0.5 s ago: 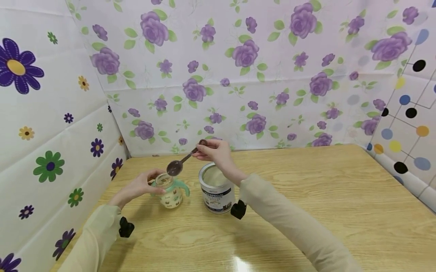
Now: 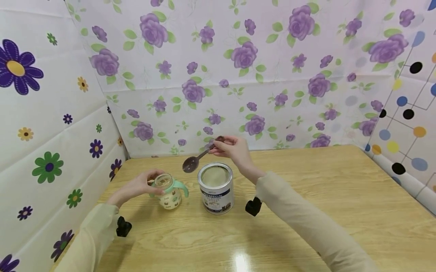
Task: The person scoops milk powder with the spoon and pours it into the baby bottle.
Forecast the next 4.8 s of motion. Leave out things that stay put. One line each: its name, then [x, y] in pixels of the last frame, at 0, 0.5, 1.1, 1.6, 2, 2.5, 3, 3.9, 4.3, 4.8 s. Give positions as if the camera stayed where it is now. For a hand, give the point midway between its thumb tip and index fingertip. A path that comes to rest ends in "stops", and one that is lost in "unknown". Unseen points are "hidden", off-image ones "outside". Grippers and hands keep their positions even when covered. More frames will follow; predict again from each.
dark brown spoon: [202, 155] [212, 152] [221, 157] [225, 163] [226, 163] [225, 162] [222, 161] [220, 171] [219, 174] [219, 175]
left hand: [166, 181] [166, 173] [190, 169] [204, 173] [207, 174] stops
right hand: [212, 141] [222, 139] [228, 145] [230, 151] [228, 150] [225, 149] [219, 151] [217, 159] [215, 162] [216, 164]

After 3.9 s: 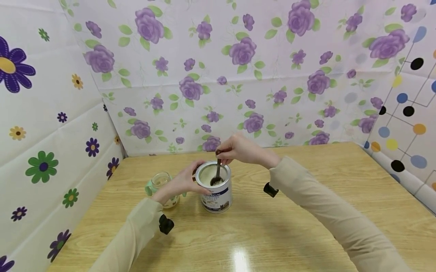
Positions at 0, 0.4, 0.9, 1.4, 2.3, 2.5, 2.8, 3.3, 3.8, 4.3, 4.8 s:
dark brown spoon: [218, 169] [217, 172] [217, 174] [217, 173] [220, 167] [221, 165] [222, 164] [223, 164] [225, 162] stops
right hand: [215, 158] [213, 161] [214, 162] [216, 161] [226, 153] [227, 151] [228, 150] [229, 151] [231, 149] stops

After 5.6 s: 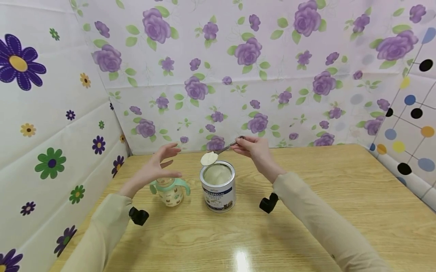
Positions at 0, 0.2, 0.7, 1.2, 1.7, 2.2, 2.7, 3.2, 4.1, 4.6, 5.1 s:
dark brown spoon: [223, 150] [219, 147] [201, 146] [188, 153] [182, 157] [179, 160] [177, 161] [173, 164] [172, 169] stops
left hand: [179, 157] [173, 160] [165, 165] [165, 173] [166, 180] stops
right hand: [233, 139] [228, 138] [214, 136] [200, 141] [194, 145] [189, 147] [185, 147] [177, 151] [174, 156] [177, 161] [178, 163]

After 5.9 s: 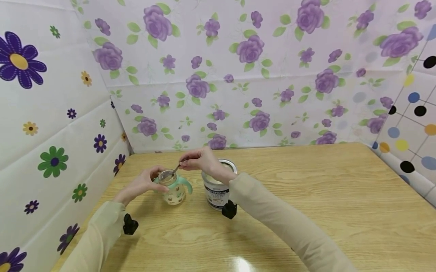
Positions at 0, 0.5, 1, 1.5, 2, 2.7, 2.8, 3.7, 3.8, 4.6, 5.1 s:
dark brown spoon: [174, 170] [175, 169] [175, 166] [178, 158] [195, 145] [220, 147] [222, 150] [226, 157] [226, 158] [222, 162] [218, 172]
left hand: [169, 179] [169, 179] [169, 179] [169, 176] [168, 170] [193, 161] [199, 164] [211, 170] stops
right hand: [180, 161] [179, 159] [180, 157] [186, 147] [206, 135] [228, 135] [228, 138] [228, 145] [228, 146] [222, 153] [218, 164]

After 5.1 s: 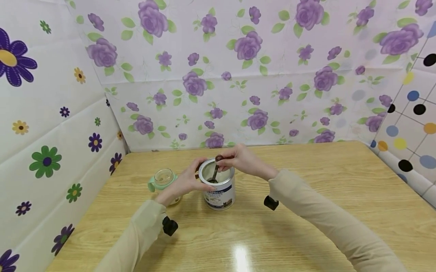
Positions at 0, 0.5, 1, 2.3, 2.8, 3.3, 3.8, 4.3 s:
dark brown spoon: [215, 172] [218, 172] [221, 171] [225, 162] [227, 160] [227, 159] [229, 156] [226, 150]
left hand: [210, 172] [210, 172] [210, 172] [210, 172] [209, 172] [210, 172] [207, 169] [194, 159]
right hand: [215, 163] [218, 163] [221, 159] [232, 148] [233, 148] [234, 146] [236, 144] [234, 140]

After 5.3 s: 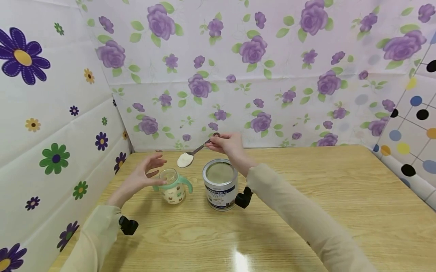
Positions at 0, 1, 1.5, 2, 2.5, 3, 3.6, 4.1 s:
dark brown spoon: [198, 150] [181, 157] [179, 159] [176, 162] [174, 167] [174, 168] [176, 163] [176, 164]
left hand: [164, 166] [168, 177] stops
right hand: [208, 138] [191, 145] [186, 147] [181, 150] [177, 154] [179, 158] [181, 153] [182, 153]

